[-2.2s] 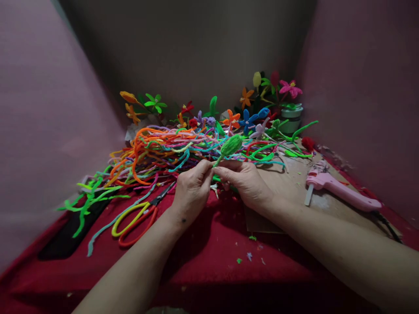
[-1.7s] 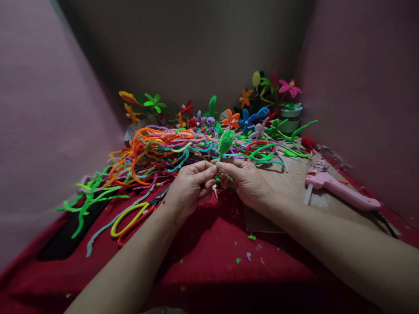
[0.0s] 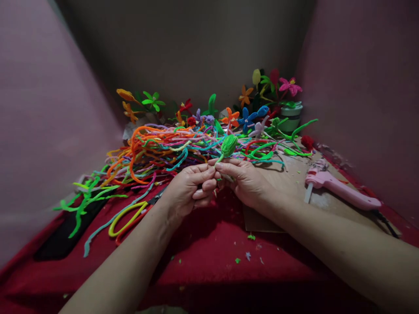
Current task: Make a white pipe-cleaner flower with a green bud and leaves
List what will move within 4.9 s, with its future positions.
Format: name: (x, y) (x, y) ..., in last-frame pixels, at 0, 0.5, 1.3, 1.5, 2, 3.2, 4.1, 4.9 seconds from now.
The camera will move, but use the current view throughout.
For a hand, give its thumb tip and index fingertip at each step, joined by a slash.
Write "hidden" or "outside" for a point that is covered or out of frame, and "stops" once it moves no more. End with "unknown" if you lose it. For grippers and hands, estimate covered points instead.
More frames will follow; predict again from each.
right hand: (217, 166)/(211, 164) (219, 164)/(215, 166) (217, 165)/(211, 171) (217, 164)/(214, 175) (217, 164)/(211, 165) (218, 164)/(211, 167) (217, 165)/(216, 164) (218, 166)/(213, 170)

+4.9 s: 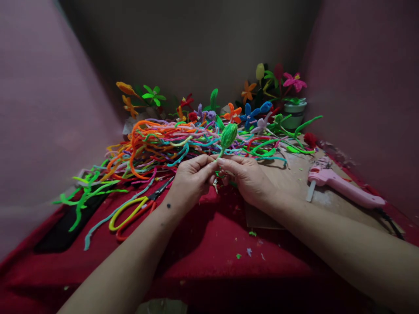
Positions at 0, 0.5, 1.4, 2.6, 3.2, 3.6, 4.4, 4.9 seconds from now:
green pipe-cleaner bud on stem: (227, 140) (225, 139) (232, 141) (237, 147) (232, 140) (232, 139) (229, 139) (227, 140)
left hand: (222, 163)/(216, 176) (219, 162)/(216, 170) (222, 165)/(220, 179) (216, 167)/(221, 166) (218, 163)/(216, 163) (218, 164)/(217, 169) (214, 166)/(220, 164) (219, 163)/(220, 170)

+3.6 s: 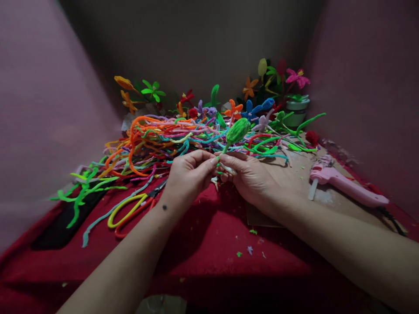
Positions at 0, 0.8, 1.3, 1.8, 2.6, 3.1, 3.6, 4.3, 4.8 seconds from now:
left hand: (219, 161)/(219, 166) (215, 163)/(222, 161) (221, 160)/(221, 167) (222, 163)/(220, 175) (217, 163)/(221, 167) (218, 162)/(216, 169) (224, 164)/(219, 177) (218, 166)/(222, 168) (220, 161)/(219, 166)

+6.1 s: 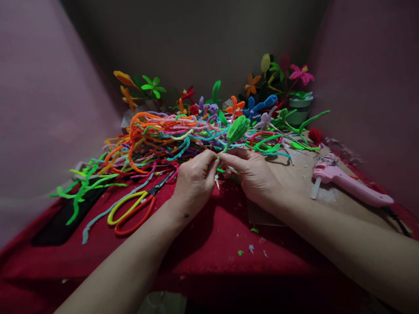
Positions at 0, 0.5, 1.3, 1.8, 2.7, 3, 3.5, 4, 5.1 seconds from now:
left hand: (218, 162)/(220, 168) (222, 159)/(223, 168) (227, 167)/(224, 170) (222, 157)/(219, 165) (221, 159)/(220, 167) (222, 155)/(221, 166) (225, 163)/(227, 166) (219, 166)/(225, 166) (220, 156)/(221, 157)

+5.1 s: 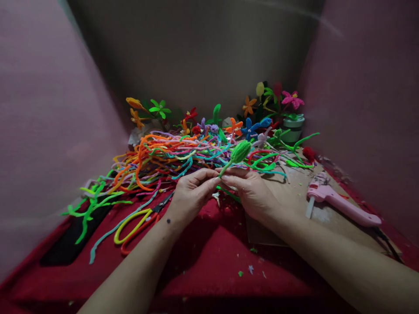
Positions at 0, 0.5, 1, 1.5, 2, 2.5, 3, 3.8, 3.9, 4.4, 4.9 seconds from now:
left hand: (222, 180)/(222, 180) (220, 180)/(220, 184) (220, 181)/(223, 183) (220, 180)/(220, 191) (220, 180)/(221, 184) (221, 180)/(219, 187) (224, 184)/(223, 187) (220, 184)/(220, 190) (221, 183)/(222, 189) (220, 183)/(220, 188) (222, 183)/(218, 190)

